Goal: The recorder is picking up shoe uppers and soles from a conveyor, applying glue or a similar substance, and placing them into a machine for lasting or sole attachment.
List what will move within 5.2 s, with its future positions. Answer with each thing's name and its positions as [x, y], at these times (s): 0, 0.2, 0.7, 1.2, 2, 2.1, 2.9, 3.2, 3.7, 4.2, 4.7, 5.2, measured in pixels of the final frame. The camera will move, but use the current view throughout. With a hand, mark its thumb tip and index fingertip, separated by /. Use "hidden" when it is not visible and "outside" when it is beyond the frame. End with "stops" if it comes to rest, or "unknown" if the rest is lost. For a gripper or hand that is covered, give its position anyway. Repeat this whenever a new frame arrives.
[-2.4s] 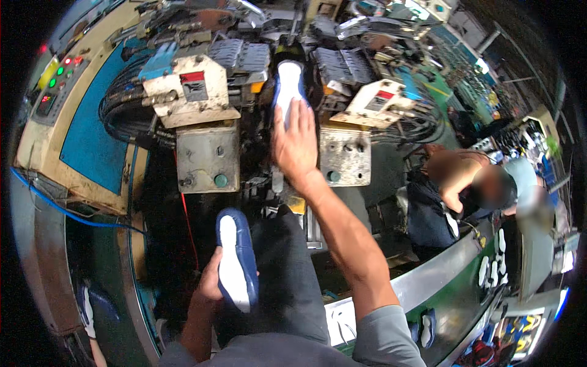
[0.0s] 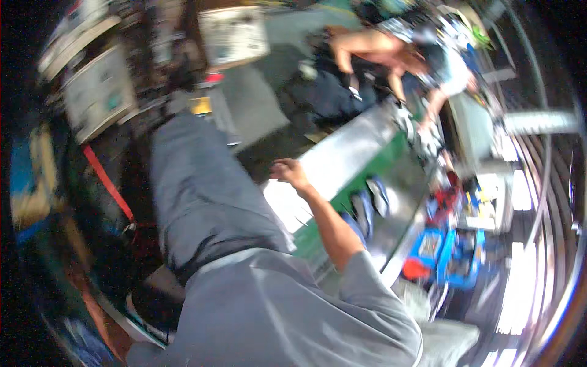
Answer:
navy shoe with white insole: hidden outside outside outside outside outside outside outside outside [149, 28] [128, 144] [165, 131]
navy shoe with white insole: [352, 228] [352, 228] [351, 231] [343, 242] [244, 151] [228, 172] [200, 172] [176, 176] [209, 120] outside outside outside
left hand: [85, 244]/[82, 242] [149, 149]/[152, 135] [226, 142]/[234, 137] [231, 140]/[239, 134] [227, 167]/[222, 119] [241, 197]/[215, 133] [176, 145]/[159, 126] [163, 153]/[151, 146] [165, 82]/[156, 77] [143, 37]/[150, 25] [117, 159]/[142, 134] [156, 142]/[167, 132]
right hand: [284, 166]/[281, 163] [323, 205]/[323, 201] [344, 245]/[361, 233] [332, 241]/[350, 245] [241, 182]/[270, 130] [231, 189]/[254, 142] [207, 193]/[204, 154] [217, 210]/[184, 191] [235, 178]/[219, 150] [207, 33]/outside [181, 38]/[174, 9] outside

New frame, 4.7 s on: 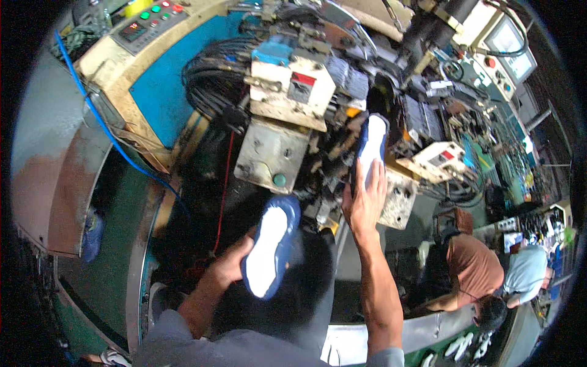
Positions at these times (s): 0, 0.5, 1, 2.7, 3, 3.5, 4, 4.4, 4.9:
navy shoe with white insole: [271, 246] [287, 253] [297, 255] [291, 285] stops
navy shoe with white insole: [371, 154] [369, 113] [370, 102] hidden hidden hidden hidden hidden hidden
metal lasting pliers: [332, 353] [332, 353] [332, 353] [335, 277] [353, 293] [330, 275] [343, 274] [338, 252] [332, 260]
left hand: [250, 238]/[276, 231] [280, 242]/[290, 238] [296, 241]/[296, 238] [308, 275]/[306, 252] [308, 275]/[304, 250] [312, 275]/[307, 249] [311, 264]/[306, 248] stops
right hand: [350, 185]/[359, 158] [357, 134]/[366, 107] [360, 118]/[367, 95] [334, 286]/[337, 288] [351, 303]/[352, 305] [328, 282]/[331, 279] [341, 282]/[347, 285] [334, 260]/[342, 260] [327, 266]/[335, 266]

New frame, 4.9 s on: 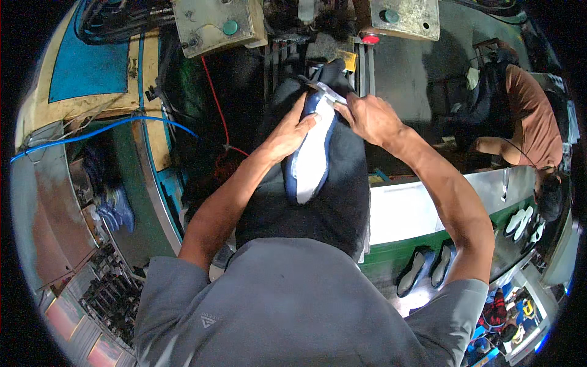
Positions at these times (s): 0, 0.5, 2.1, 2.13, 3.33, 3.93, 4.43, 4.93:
navy shoe with white insole: [311, 147] [306, 149] [294, 153] [291, 154] [273, 170] [155, 213] [142, 210] [142, 210]
navy shoe with white insole: [415, 271] [415, 271] [415, 271] [415, 271] hidden hidden hidden [429, 257]
metal lasting pliers: [327, 93] [322, 69] [315, 105] [311, 104] [313, 181] [408, 149] [439, 204] [439, 207]
left hand: [319, 116]/[308, 94] [315, 123]/[300, 93] [300, 155]/[296, 123] [299, 156]/[295, 123] [285, 173]/[295, 129] [182, 209]/[163, 196] [188, 152]/[184, 146] [340, 89]/[347, 77]
right hand: [335, 105]/[351, 104] [330, 91]/[349, 96] [352, 119]/[359, 106] [352, 118]/[359, 105] [354, 180]/[356, 170] [417, 154]/[417, 151] [434, 202]/[435, 203] [420, 261]/[435, 262]

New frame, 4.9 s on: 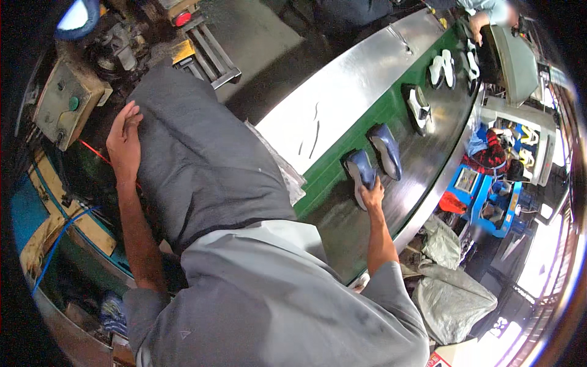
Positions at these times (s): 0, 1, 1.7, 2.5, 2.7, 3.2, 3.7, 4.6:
navy shoe with white insole: hidden hidden hidden hidden hidden [69, 154] [121, 155] [161, 115]
navy shoe with white insole: [361, 176] [182, 129] [158, 110] [186, 13] hidden hidden hidden hidden
left hand: [133, 118]/[133, 104] [158, 78]/[161, 60] [157, 84]/[148, 77] unknown
right hand: [361, 184]/[379, 173] [213, 140]/[219, 115] [222, 157]/[185, 132] [219, 82]/[194, 40] [155, 15]/outside unknown

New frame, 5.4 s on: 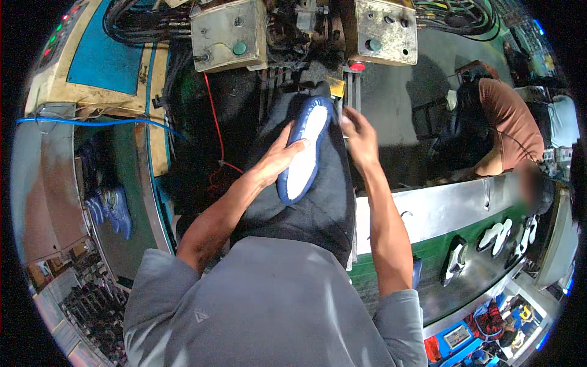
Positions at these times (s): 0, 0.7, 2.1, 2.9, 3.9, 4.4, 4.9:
navy shoe with white insole: [304, 150] [305, 149] [295, 148] [289, 148] [123, 214] stops
navy shoe with white insole: hidden hidden hidden hidden outside outside [329, 67]
metal lasting pliers: [402, 217] [391, 216] [327, 89] [294, 142] [307, 138] [324, 136] [382, 145]
left hand: [307, 141]/[298, 126] [301, 148]/[290, 129] [290, 159]/[288, 131] [295, 166]/[289, 129] [149, 181]/[147, 180] outside [327, 86]/[310, 33]
right hand: [345, 122]/[352, 113] [400, 201]/[398, 196] [343, 121]/[348, 113] [331, 160]/[334, 150] [323, 162]/[326, 152] [328, 160]/[335, 147] [365, 155]/[372, 152]

